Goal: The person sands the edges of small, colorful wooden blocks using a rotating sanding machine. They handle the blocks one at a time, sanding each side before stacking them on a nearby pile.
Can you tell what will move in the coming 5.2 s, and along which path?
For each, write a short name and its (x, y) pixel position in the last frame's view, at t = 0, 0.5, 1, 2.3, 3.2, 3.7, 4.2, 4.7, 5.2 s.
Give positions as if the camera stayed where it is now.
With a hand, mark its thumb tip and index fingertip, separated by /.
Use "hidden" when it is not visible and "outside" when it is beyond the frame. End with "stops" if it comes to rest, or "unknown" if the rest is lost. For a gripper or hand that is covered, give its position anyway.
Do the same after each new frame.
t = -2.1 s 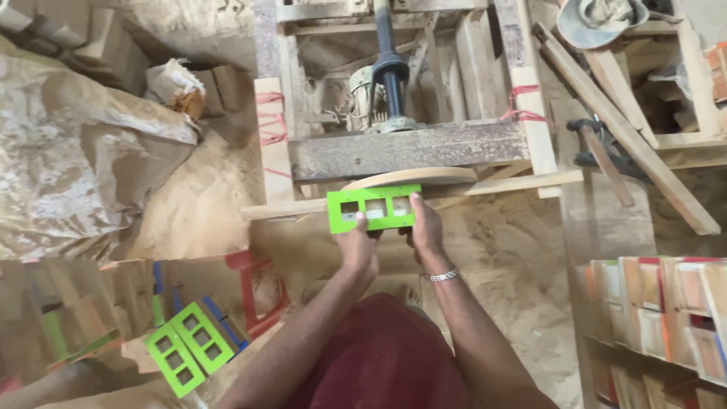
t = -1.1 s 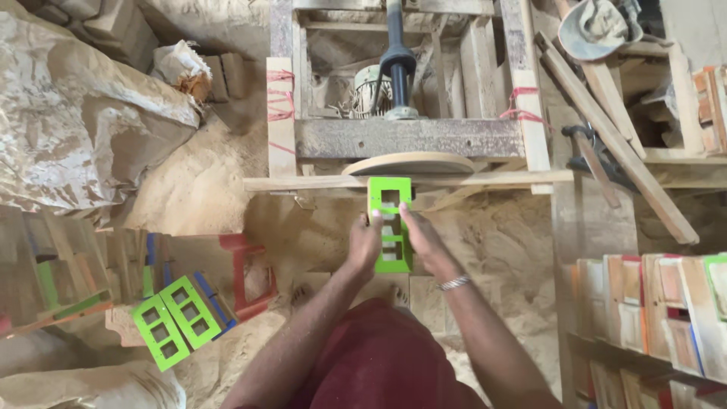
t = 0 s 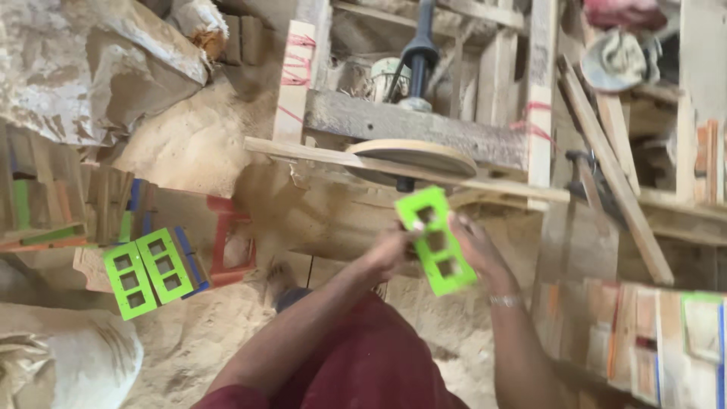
green-topped wooden block with three holes: (435, 241) (419, 207) (403, 254) (369, 281) (411, 216) (395, 248) (396, 222) (409, 250) outside
left hand: (420, 225)/(426, 221) (398, 195)/(405, 194) (415, 229)/(411, 211) (339, 276)/(345, 247) (390, 198)/(401, 197) (403, 231)/(399, 214) (370, 228)/(385, 234) (378, 241)/(377, 241) outside/(549, 404)
right hand: (456, 215)/(443, 222) (453, 213)/(429, 219) (439, 241)/(430, 234) (399, 307)/(414, 285) (450, 220)/(432, 221) (427, 226)/(413, 219) (426, 190)/(413, 201) (444, 271)/(464, 262) outside

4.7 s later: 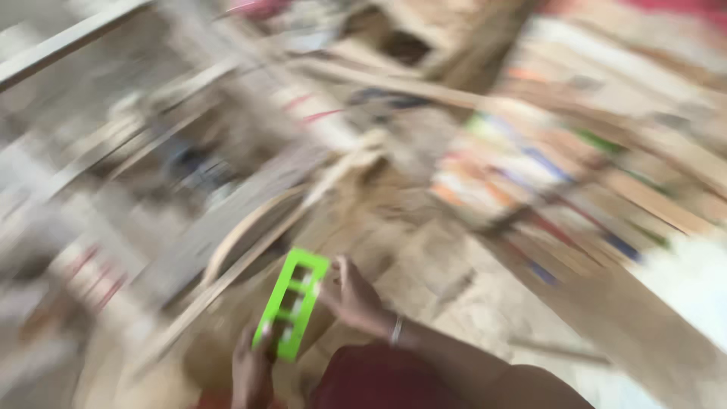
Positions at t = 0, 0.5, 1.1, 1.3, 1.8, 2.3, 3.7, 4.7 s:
green-topped wooden block with three holes: (292, 303) (509, 300) outside outside outside outside hidden hidden
left hand: (269, 323)/(276, 322) (434, 304)/(443, 286) (491, 258)/(560, 236) (550, 261)/(610, 228) (527, 231)/(586, 215) (495, 200)/(560, 196) (423, 315)/(438, 322) outside
right hand: (320, 289)/(330, 266) (519, 336)/(505, 319) outside outside outside outside (464, 323)/(466, 307) (412, 340)/(411, 331)

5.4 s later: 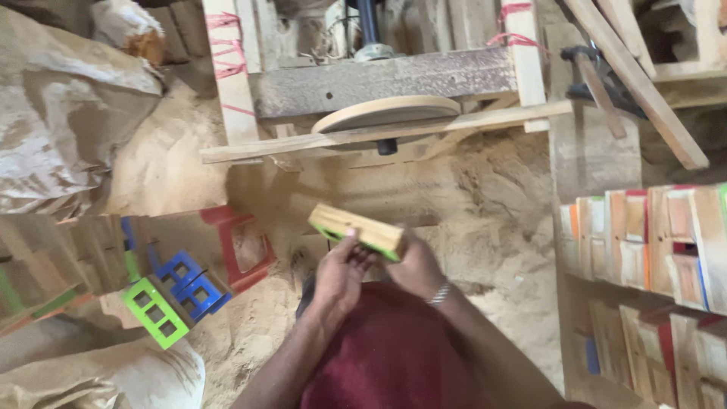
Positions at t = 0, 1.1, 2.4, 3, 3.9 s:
green-topped wooden block with three holes: (357, 232) (364, 146) (367, 188) (444, 170) (352, 159)
left hand: (343, 241)/(351, 241) (356, 153)/(350, 145) (353, 169)/(367, 178) (434, 161)/(434, 168) (337, 164)/(323, 147)
right hand: (371, 264)/(383, 227) (410, 130)/(394, 157) (382, 164)/(372, 177) (456, 153)/(442, 168) (392, 145)/(377, 171)

